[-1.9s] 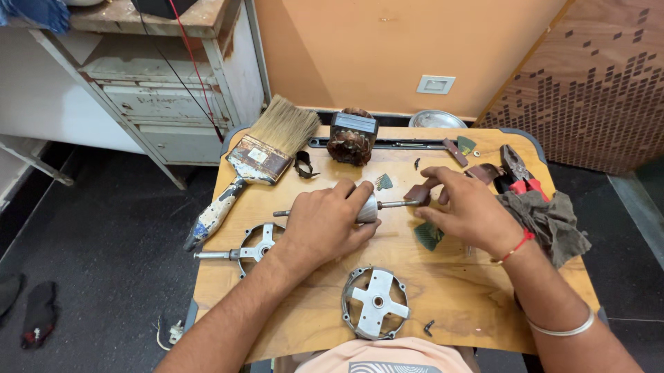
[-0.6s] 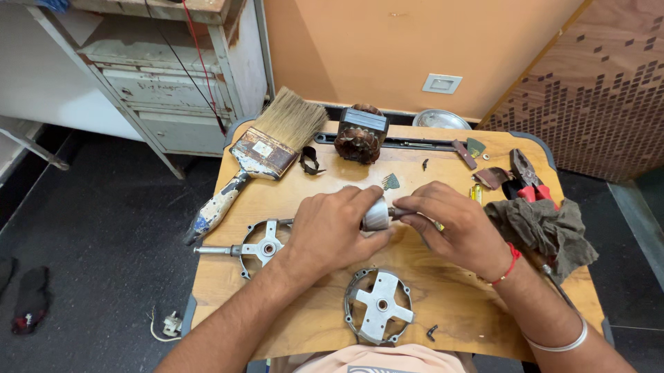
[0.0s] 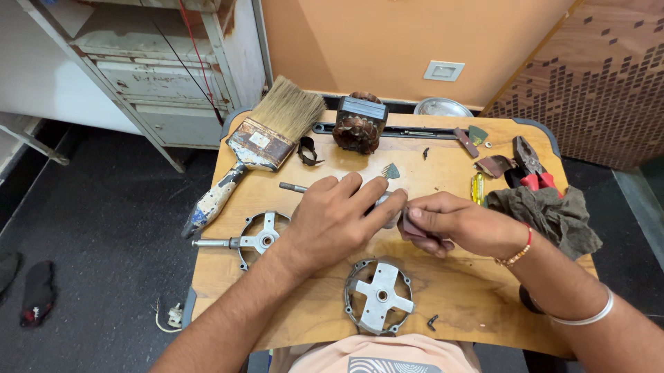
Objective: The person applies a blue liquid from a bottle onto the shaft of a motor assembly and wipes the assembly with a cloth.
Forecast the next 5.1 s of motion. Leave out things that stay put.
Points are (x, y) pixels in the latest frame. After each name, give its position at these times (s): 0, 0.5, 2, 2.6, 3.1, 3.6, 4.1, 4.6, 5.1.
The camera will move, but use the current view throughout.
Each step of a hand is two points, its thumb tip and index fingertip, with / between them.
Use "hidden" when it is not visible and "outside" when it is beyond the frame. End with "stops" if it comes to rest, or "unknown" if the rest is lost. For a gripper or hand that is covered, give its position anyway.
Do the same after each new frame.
metal motor rotor with shaft: (382, 205) (378, 211) (408, 216) (408, 216) (399, 217) (397, 211) (392, 209) (394, 217) (389, 223)
folded maroon sandpaper piece: (413, 223) hidden (441, 227) (433, 231) (427, 234) hidden hidden hidden hidden
left hand: (378, 219)/(398, 194) (387, 234)/(385, 191) (400, 223)/(428, 199) (399, 228)/(424, 202) (391, 228)/(420, 201) (396, 234)/(415, 190) (408, 236)/(405, 186) (403, 249)/(401, 203) (402, 256)/(396, 211)
right hand: (411, 212)/(422, 239) (412, 222)/(416, 216) (446, 247)/(455, 252) (440, 244)/(445, 245) (427, 245)/(430, 244) (420, 226)/(428, 224) (422, 221)/(436, 221) (436, 221)/(445, 223) (429, 228)/(439, 223)

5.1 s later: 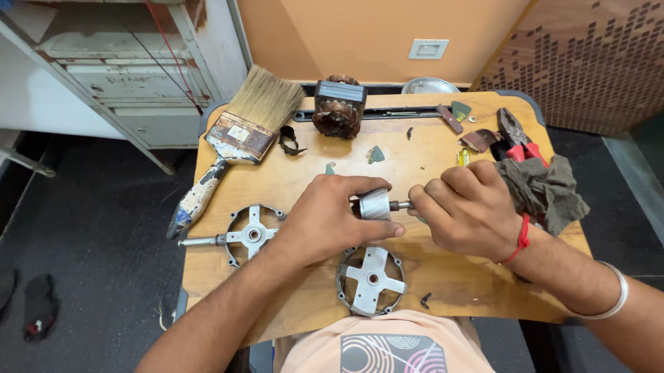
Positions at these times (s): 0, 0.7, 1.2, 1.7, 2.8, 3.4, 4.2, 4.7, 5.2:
metal motor rotor with shaft: (373, 205) (374, 196) (372, 196) (369, 189) (365, 194) (356, 184) (321, 159) (359, 175) (368, 187)
folded maroon sandpaper piece: hidden hidden hidden hidden hidden (430, 193) (422, 211) stops
dark grey cloth: (544, 192) (544, 192) (544, 192) (544, 192) (544, 192) (544, 192) (496, 178) (486, 138) (444, 231)
left hand: (388, 236)/(380, 192) (384, 218)/(389, 168) (387, 223)/(388, 176) (374, 209)/(384, 166) (371, 216)/(382, 169) (360, 201)/(370, 159) (355, 178)/(335, 136) (380, 190)/(364, 143) (376, 199)/(393, 171)
right hand: (414, 206)/(423, 201) (401, 201)/(419, 203) (412, 191)/(414, 183) (396, 206)/(405, 202) (436, 209)/(449, 205) (432, 206)/(436, 193) (498, 170)/(505, 133) (496, 169)/(495, 138) (406, 187)/(398, 193)

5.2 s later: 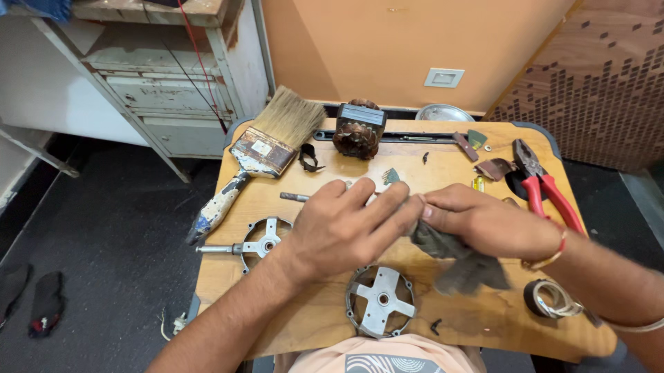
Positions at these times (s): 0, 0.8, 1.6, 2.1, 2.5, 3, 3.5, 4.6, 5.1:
metal motor rotor with shaft: (389, 209) (335, 185) (375, 213) (458, 207) (467, 203) (466, 202) (455, 191) (402, 174) (397, 166)
dark grey cloth: (460, 257) (555, 204) (562, 214) stops
motor stator with copper windings: (359, 130) (359, 130) (359, 130) (359, 130) (359, 133) (367, 131) (377, 142) (382, 164) (386, 161)
left hand: (395, 221)/(414, 196) (347, 196)/(343, 155) (376, 236)/(393, 197) (407, 197)/(408, 151) (348, 155)/(354, 98) (368, 141)/(350, 113) (390, 148)/(352, 117) (372, 198)/(393, 130) (379, 194)/(391, 126)
right hand: (423, 212)/(414, 218) (565, 179)/(556, 179) (461, 237)/(466, 198) (434, 225)/(448, 181) (443, 218)/(460, 182) (446, 215)/(456, 191) (444, 208)/(453, 179) (398, 189)/(413, 162) (410, 157)/(412, 148)

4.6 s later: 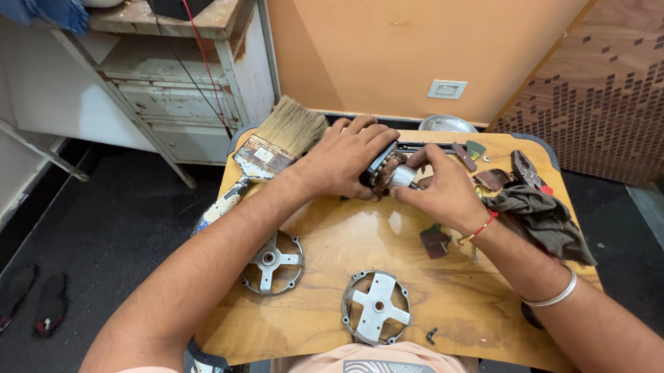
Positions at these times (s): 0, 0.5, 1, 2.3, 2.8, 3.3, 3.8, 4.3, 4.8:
metal motor rotor with shaft: (402, 177) (397, 169) (399, 168) (465, 173) (597, 188) (613, 179) (627, 173) (637, 167) (624, 148)
motor stator with copper windings: (381, 167) (383, 163) (388, 162) (378, 166) (394, 169) stops
blue flip-top bottle: hidden hidden hidden hidden (216, 290) (216, 290) (278, 242) (198, 206) (169, 144)
left hand: (371, 200)/(393, 133) (379, 197)/(391, 129) (382, 196)/(393, 126) (365, 201)/(386, 130) (279, 124)/(271, 103) (301, 194)/(270, 179) (298, 240)/(274, 225) (209, 200)/(194, 206) (224, 157)/(140, 116)
right hand: (398, 192)/(413, 165) (410, 160)/(411, 151) (418, 178)/(422, 175) (520, 165)/(518, 177) (502, 203)/(493, 204) (440, 269)/(438, 263) (487, 230)/(489, 225) (573, 193)/(579, 192) (588, 148)/(603, 141)

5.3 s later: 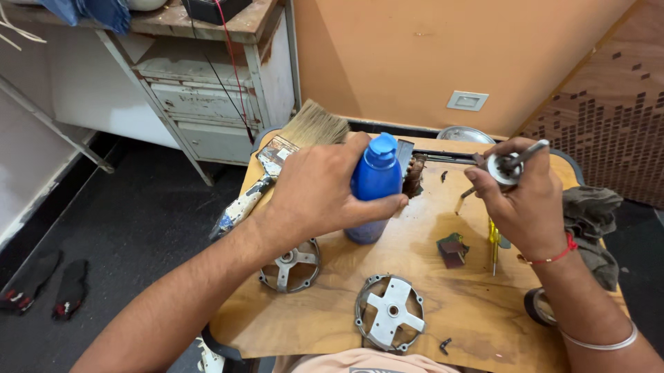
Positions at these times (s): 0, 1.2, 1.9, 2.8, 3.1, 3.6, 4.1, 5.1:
metal motor rotor with shaft: (502, 168) (511, 169) (511, 166) (488, 166) (481, 177) (487, 181) (488, 186) (484, 189)
blue flip-top bottle: (375, 190) (390, 199) (392, 204) (405, 145) (434, 132) (454, 151) (460, 154) (461, 149)
left hand: (401, 206)/(372, 150) (384, 177)/(388, 139) (392, 236)/(350, 150) (357, 184)/(358, 109) (362, 164)/(382, 92) (368, 172)/(404, 105) (368, 167)/(411, 103) (368, 152)/(423, 100)
right hand: (471, 169)/(503, 151) (482, 168)/(511, 154) (490, 169)/(517, 153) (532, 161)/(476, 169) (502, 180)/(473, 168) (485, 192)/(489, 167) (532, 197)/(483, 181) (525, 201)/(476, 176)

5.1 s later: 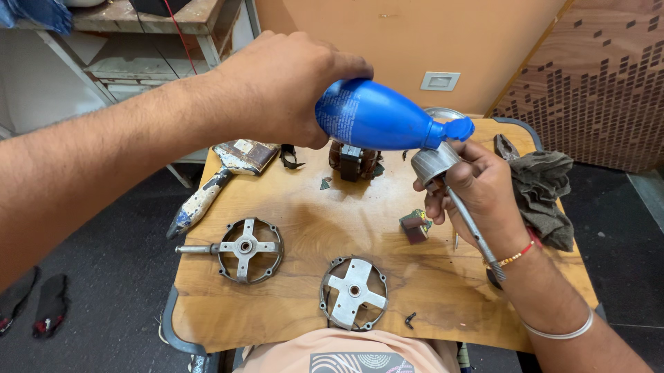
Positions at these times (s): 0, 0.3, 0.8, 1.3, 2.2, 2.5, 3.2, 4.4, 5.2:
metal motor rotor with shaft: (436, 163) (435, 164) (432, 166) (430, 166) (425, 161) (423, 163) (436, 153) (432, 157) (431, 146)
blue flip-top bottle: (373, 116) (374, 117) (373, 122) (373, 124) (365, 118) (364, 120) (323, 113) (264, 142) (264, 142)
left hand: (313, 135)/(364, 74) (313, 135)/(363, 77) (310, 139)/(360, 83) (308, 139)/(359, 86) (301, 138)/(348, 83) (301, 137)/(348, 83) (314, 169)/(316, 86) (370, 172)/(394, 133) (388, 148)/(390, 142)
right hand: (472, 170)/(430, 151) (446, 171)/(431, 149) (415, 181)/(436, 154) (411, 180)/(434, 154) (459, 159)/(419, 153) (451, 165)/(417, 151) (483, 134)/(420, 147) (469, 121)/(417, 162) (495, 170)/(489, 156)

